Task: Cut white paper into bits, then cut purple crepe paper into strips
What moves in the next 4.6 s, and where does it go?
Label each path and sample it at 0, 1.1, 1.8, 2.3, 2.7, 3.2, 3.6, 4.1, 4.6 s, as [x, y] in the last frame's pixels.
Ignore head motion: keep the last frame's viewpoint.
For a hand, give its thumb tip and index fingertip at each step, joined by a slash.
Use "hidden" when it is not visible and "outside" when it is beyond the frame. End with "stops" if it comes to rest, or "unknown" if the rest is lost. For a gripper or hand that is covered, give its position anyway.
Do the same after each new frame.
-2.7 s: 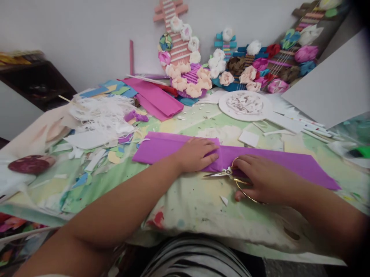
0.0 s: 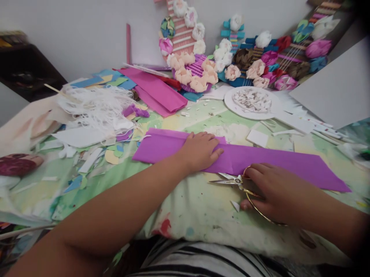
gold-handled scissors: [242, 183] [230, 182] [227, 178] [225, 179] [226, 178] [227, 179] [227, 184] [231, 183] [221, 181]
long purple crepe paper strip: [254, 157] [250, 158] [251, 156] [247, 158] [240, 158] [241, 159] [241, 160] [242, 161] [238, 159]
short purple crepe paper piece: [176, 145] [173, 146] [166, 140] stops
left hand: [223, 151]/[220, 144] [216, 147]/[212, 148] [205, 158]/[207, 149] stops
right hand: [244, 203]/[249, 187] [232, 202]/[240, 188] [227, 196]/[232, 181] [226, 193]/[235, 185] [227, 189]/[231, 184] [230, 190]/[235, 186] [229, 202]/[240, 193] [232, 199]/[246, 193] [221, 198]/[233, 189]

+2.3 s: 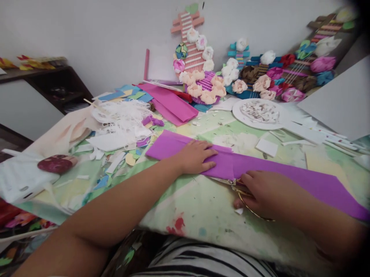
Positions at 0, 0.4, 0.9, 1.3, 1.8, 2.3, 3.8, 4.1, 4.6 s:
gold-handled scissors: [236, 185] [237, 185] [238, 186] [239, 191] [243, 190] [232, 188] [219, 180] [219, 182] [221, 179]
long purple crepe paper strip: [257, 165] [251, 165] [251, 166] [252, 167] [252, 169] [248, 167] [250, 164] [249, 165] [247, 163]
right hand: [238, 199]/[246, 192] [239, 195]/[242, 191] [242, 197]/[246, 193] [241, 208]/[252, 200] [244, 205]/[257, 200] [233, 203]/[245, 196] [218, 194]/[227, 185] [219, 194]/[227, 187] [224, 190]/[229, 185]

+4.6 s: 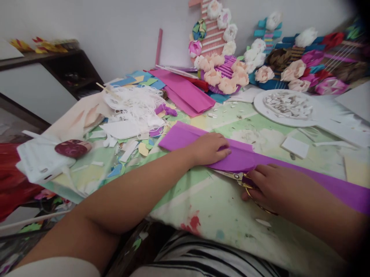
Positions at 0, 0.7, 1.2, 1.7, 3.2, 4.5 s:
gold-handled scissors: [242, 178] [238, 182] [234, 179] [232, 181] [224, 175] [217, 177]
long purple crepe paper strip: [277, 164] [273, 163] [275, 166] [273, 167] hidden [266, 165]
short purple crepe paper piece: [194, 137] [220, 154] [220, 154] [219, 154] hidden [217, 151]
left hand: [232, 152]/[230, 150] [217, 149]/[217, 137] stops
right hand: [245, 191]/[250, 185] [237, 199]/[250, 189] [233, 195]/[244, 186] [231, 195]/[241, 186] [221, 190]/[231, 181] [214, 192]/[226, 183]

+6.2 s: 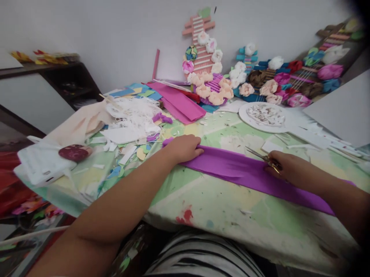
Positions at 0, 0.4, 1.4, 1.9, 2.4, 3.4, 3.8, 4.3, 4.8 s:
gold-handled scissors: [269, 161] [280, 172] [314, 209] [303, 209] [264, 198] [247, 195] [239, 189] [238, 193] [240, 194]
long purple crepe paper strip: [254, 173] [278, 174] [283, 178] [286, 180] [288, 177] [279, 171] [278, 174] [272, 175] [269, 175]
short purple crepe paper piece: [211, 162] [226, 172] [224, 171] [226, 171] [225, 171] [220, 170] stops
left hand: [204, 151]/[196, 149] [213, 157]/[206, 156] stops

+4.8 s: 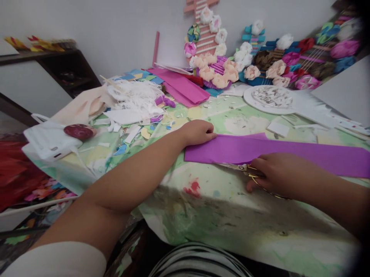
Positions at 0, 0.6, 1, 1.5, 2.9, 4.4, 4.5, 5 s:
gold-handled scissors: [247, 168] [241, 168] [233, 166] [235, 166] [236, 172] [215, 166] stops
long purple crepe paper strip: [277, 148] [275, 146] [272, 145] [274, 148] [269, 150] [262, 150] stops
right hand: [249, 184]/[254, 180] [241, 187]/[250, 174] [230, 181]/[241, 171] [233, 182]/[241, 170] [233, 185]/[248, 180] [209, 183]/[228, 175] stops

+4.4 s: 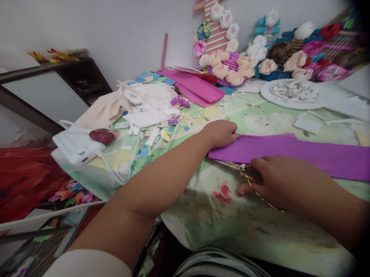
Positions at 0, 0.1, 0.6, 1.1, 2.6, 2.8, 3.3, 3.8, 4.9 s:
gold-handled scissors: [244, 168] [245, 169] [244, 170] [240, 164] [319, 130] [328, 137] [343, 133] [359, 129] [342, 129]
long purple crepe paper strip: [304, 150] [302, 150] [305, 151] [304, 149] outside outside outside stops
short purple crepe paper piece: [251, 147] [251, 147] [252, 147] [250, 146] [254, 149] [255, 147] [225, 118] [224, 112] [266, 151]
left hand: [240, 136]/[231, 138] [240, 136]/[230, 138] [240, 136]/[230, 139] [240, 135]/[231, 139] [233, 127]/[227, 134] [233, 125]/[228, 132] [209, 107]/[203, 116] [230, 130]/[220, 134] [244, 137]/[244, 142]
right hand: [241, 187]/[259, 178] [242, 188]/[259, 179] [243, 189]/[257, 178] [237, 182]/[254, 177] [315, 141]/[321, 141] [328, 143]/[329, 146] unknown

